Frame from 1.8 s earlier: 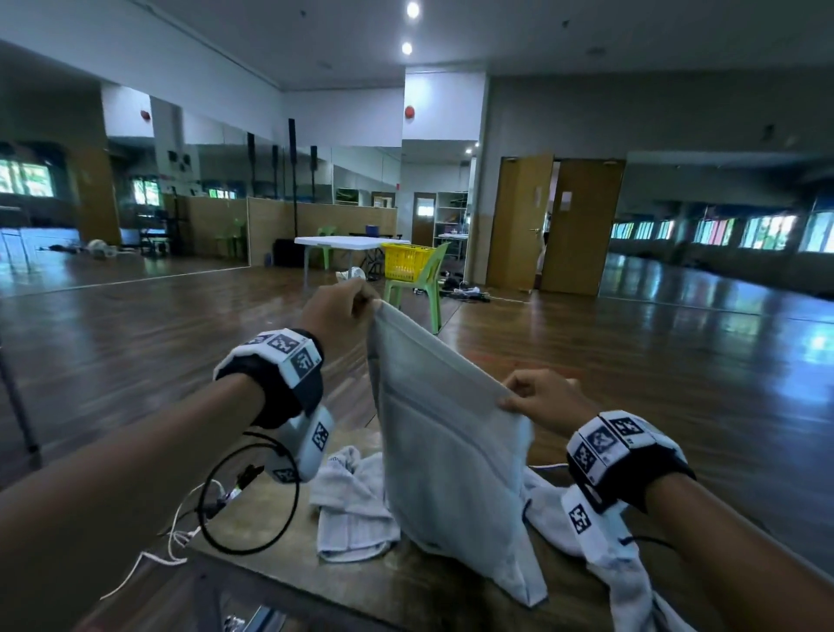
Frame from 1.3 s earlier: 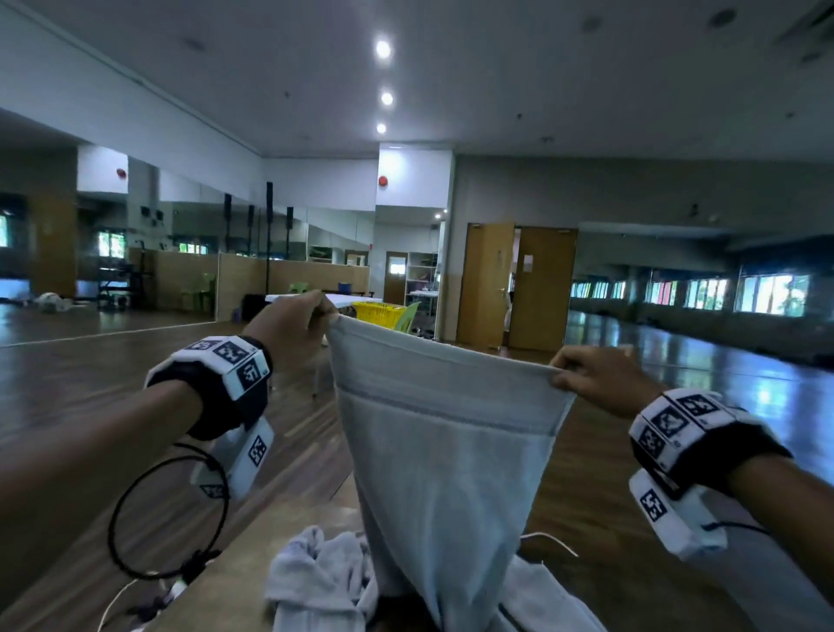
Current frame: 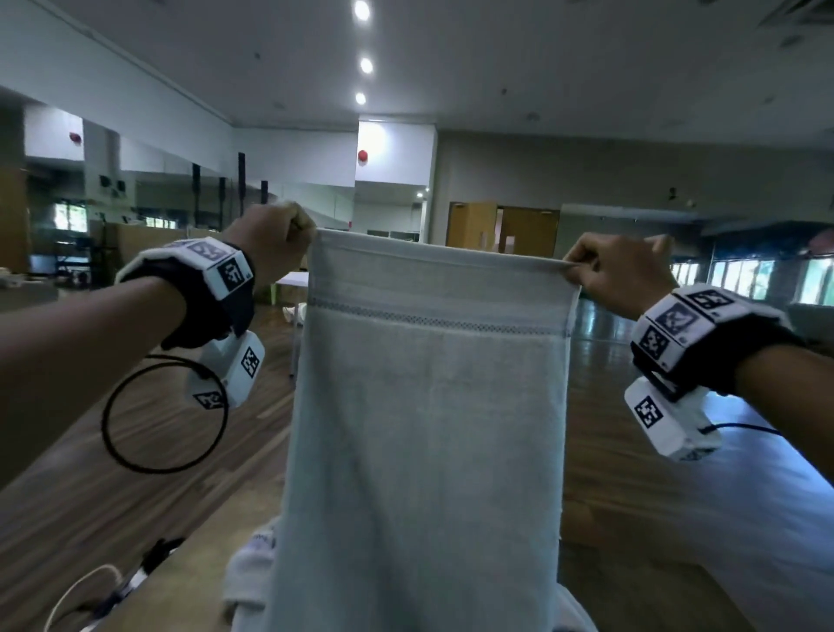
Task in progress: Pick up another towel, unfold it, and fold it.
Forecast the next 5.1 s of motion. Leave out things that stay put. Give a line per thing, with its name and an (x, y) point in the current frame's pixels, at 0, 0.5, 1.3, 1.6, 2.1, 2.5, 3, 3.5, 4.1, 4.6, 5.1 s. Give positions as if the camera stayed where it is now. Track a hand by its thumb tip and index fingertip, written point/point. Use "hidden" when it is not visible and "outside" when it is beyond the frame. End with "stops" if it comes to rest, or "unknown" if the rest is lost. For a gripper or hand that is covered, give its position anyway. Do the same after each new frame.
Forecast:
grey towel with checkered stripe: (430, 437) (413, 629) outside outside outside outside outside (418, 624) (446, 594) outside outside
left hand: (309, 228)/(309, 235) (312, 476)/(315, 474) outside outside outside outside outside outside (313, 442)/(306, 448) (327, 537)/(327, 534) outside
right hand: (562, 259)/(564, 263) (537, 494)/(529, 497) outside outside outside outside outside outside (614, 485)/(605, 469) (557, 571)/(545, 562) outside

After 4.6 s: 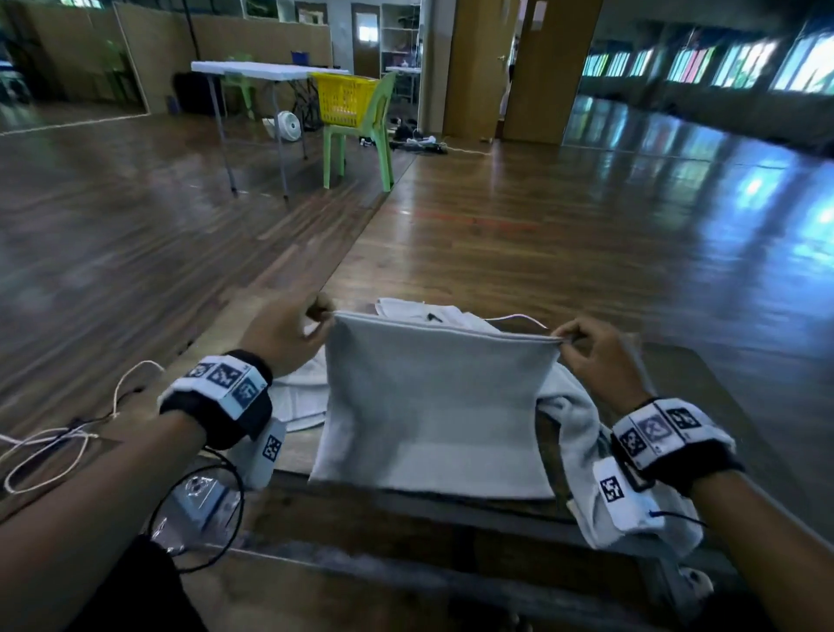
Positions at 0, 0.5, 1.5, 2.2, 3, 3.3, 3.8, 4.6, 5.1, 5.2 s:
grey towel with checkered stripe: (437, 407) (432, 443) (434, 445) (432, 444) (438, 468) (437, 472) (444, 475) (445, 472) (433, 463) (432, 461)
left hand: (328, 322)/(328, 320) (320, 466)/(321, 462) (313, 481)/(318, 473) (317, 472)/(319, 458) (335, 399)/(333, 403) (344, 402)/(346, 398) (385, 414)/(385, 413) (369, 409)/(374, 406) (430, 466)/(419, 425) (425, 462)/(415, 421)
right hand: (563, 348)/(554, 340) (548, 487)/(540, 484) (553, 507)/(541, 494) (551, 504)/(548, 490) (542, 421)/(545, 432) (533, 423)/(526, 423) (497, 421)/(499, 423) (516, 418)/(517, 418) (436, 469)/(447, 429) (441, 468)/(450, 427)

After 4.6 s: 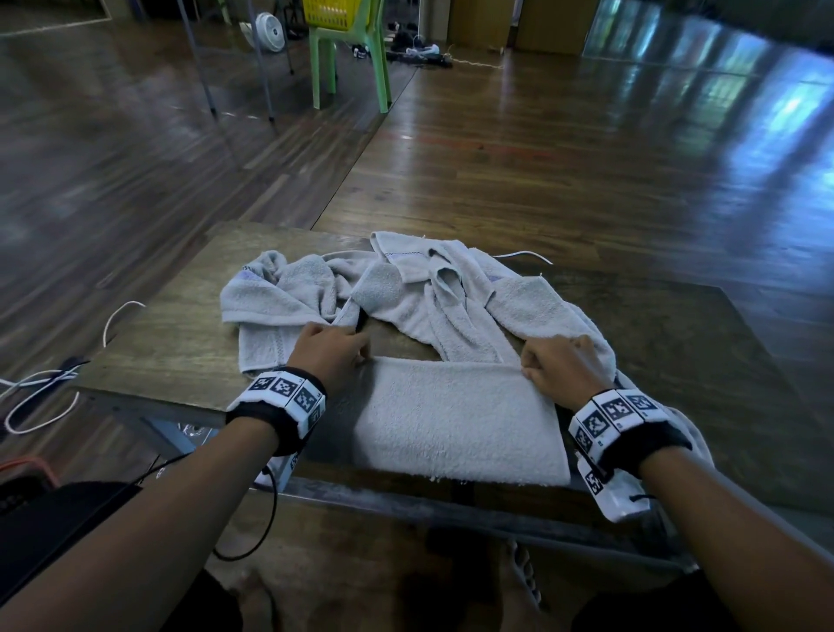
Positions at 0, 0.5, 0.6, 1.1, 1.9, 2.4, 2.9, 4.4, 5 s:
grey towel with checkered stripe: (446, 420) (433, 412) (432, 410) (435, 409) (406, 402) (409, 402) (384, 391) (349, 403) (350, 405)
left hand: (364, 355)/(369, 352) (430, 416)/(418, 372) (424, 412)/(413, 367) (389, 391)/(381, 348) (508, 508)/(505, 455) (519, 473)/(510, 454) (442, 429)/(426, 427) (271, 410)/(274, 425) (293, 416)/(269, 416)
right hand: (524, 364)/(524, 365) (436, 421)/(449, 376) (442, 419)/(452, 374) (493, 406)/(505, 365) (522, 377)/(527, 379) (526, 362)/(524, 349) (499, 344)/(473, 329) (325, 344)/(332, 337) (328, 344)/(328, 328)

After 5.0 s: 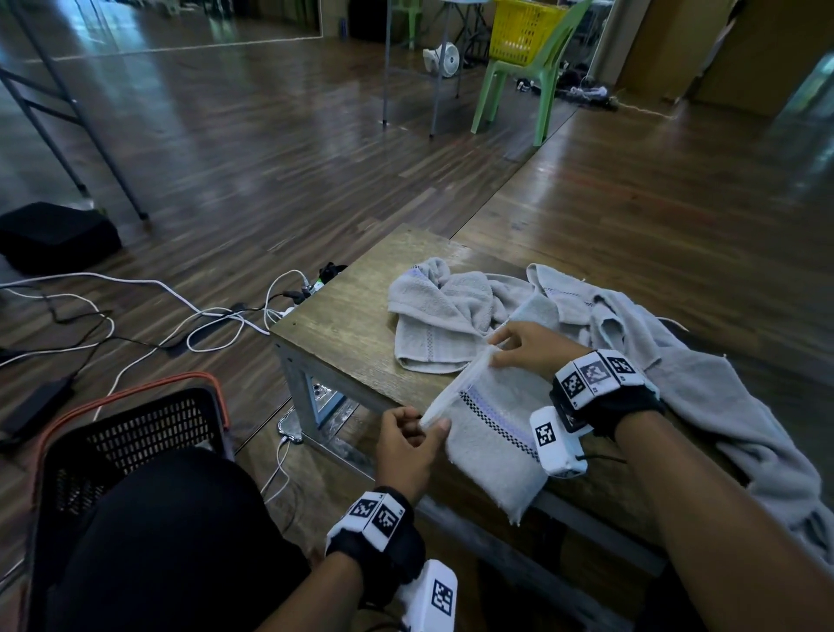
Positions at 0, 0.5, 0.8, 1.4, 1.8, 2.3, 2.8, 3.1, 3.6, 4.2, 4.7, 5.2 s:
grey towel with checkered stripe: (495, 427) (584, 436) (612, 502) (593, 493) (594, 492) (596, 490) (600, 488) (605, 490) (606, 490) (606, 487) (622, 488) (606, 484)
left hand: (444, 419)/(420, 412) (544, 377)/(537, 366) (584, 414)/(576, 400) (564, 416)/(559, 408) (567, 409)/(560, 404) (566, 407)/(561, 404) (579, 408)/(580, 407) (590, 416)/(585, 416) (590, 417)/(583, 415) (588, 404)/(581, 404) (637, 472)/(607, 422) (572, 435)/(569, 396)
right hand: (486, 362)/(488, 347) (655, 418)/(651, 394) (699, 463)/(693, 454) (655, 461)/(653, 449) (657, 461)/(664, 456) (657, 457)/(659, 445) (657, 449)/(664, 446) (661, 450)/(673, 449) (661, 445)/(668, 444) (662, 437)/(664, 435) (634, 467)/(648, 438) (650, 473)/(663, 439)

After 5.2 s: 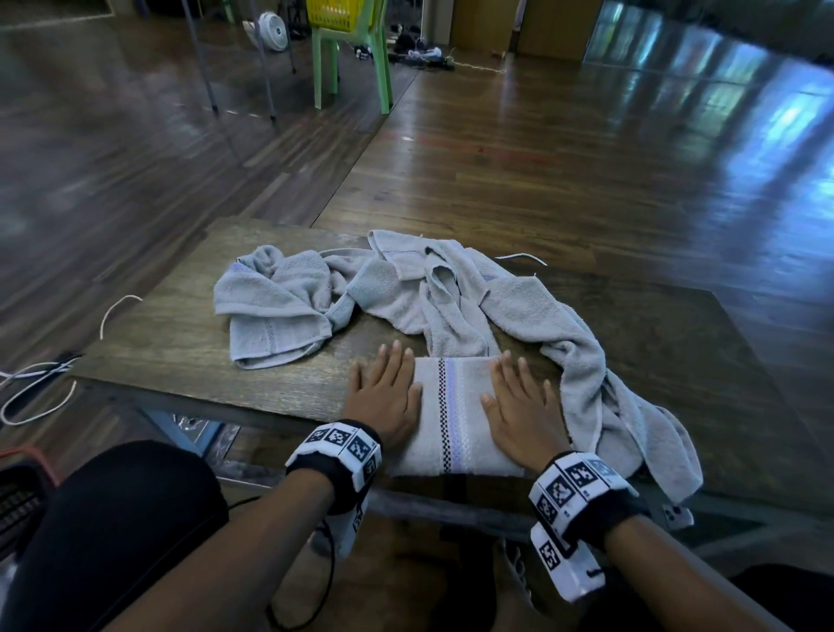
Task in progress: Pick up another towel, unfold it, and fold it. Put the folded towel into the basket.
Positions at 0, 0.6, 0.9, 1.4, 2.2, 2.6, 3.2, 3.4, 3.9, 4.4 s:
grey towel with checkered stripe: (455, 414) (455, 420) (455, 416) (440, 427) outside hidden outside outside outside outside
left hand: (417, 381)/(411, 347) (408, 395)/(389, 415) (410, 389)/(396, 404) (391, 396)/(389, 387) outside outside outside outside outside outside
right hand: (486, 392)/(495, 359) (490, 397)/(520, 425) (493, 390)/(511, 406) (484, 389)/(485, 379) outside outside outside/(8, 586) (26, 563)/(44, 565) (51, 537)/(52, 543) (27, 564)/(21, 531)

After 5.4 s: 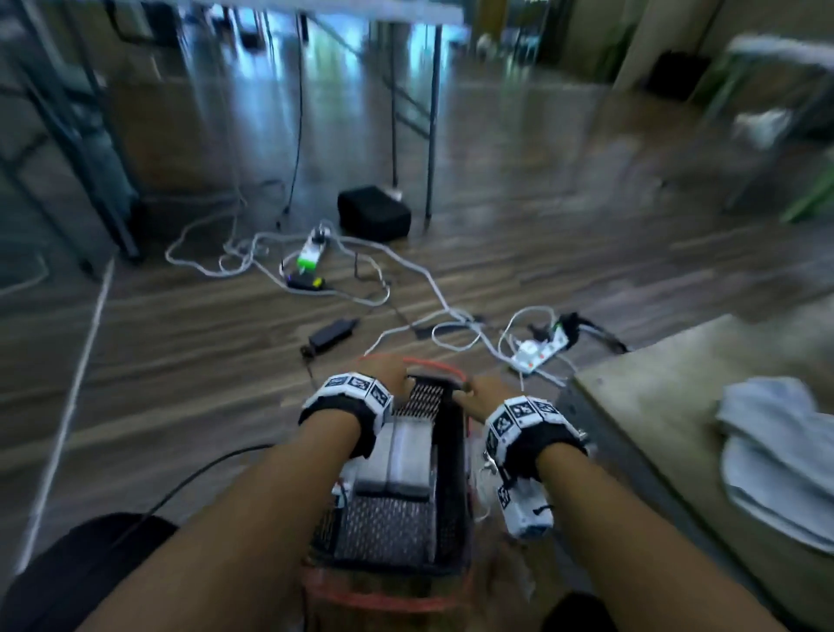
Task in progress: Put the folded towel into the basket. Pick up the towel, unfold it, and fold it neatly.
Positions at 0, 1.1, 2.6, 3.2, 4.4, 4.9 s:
left hand: (410, 379)/(397, 376) outside outside outside outside outside
right hand: (452, 393)/(466, 407) outside outside outside unknown

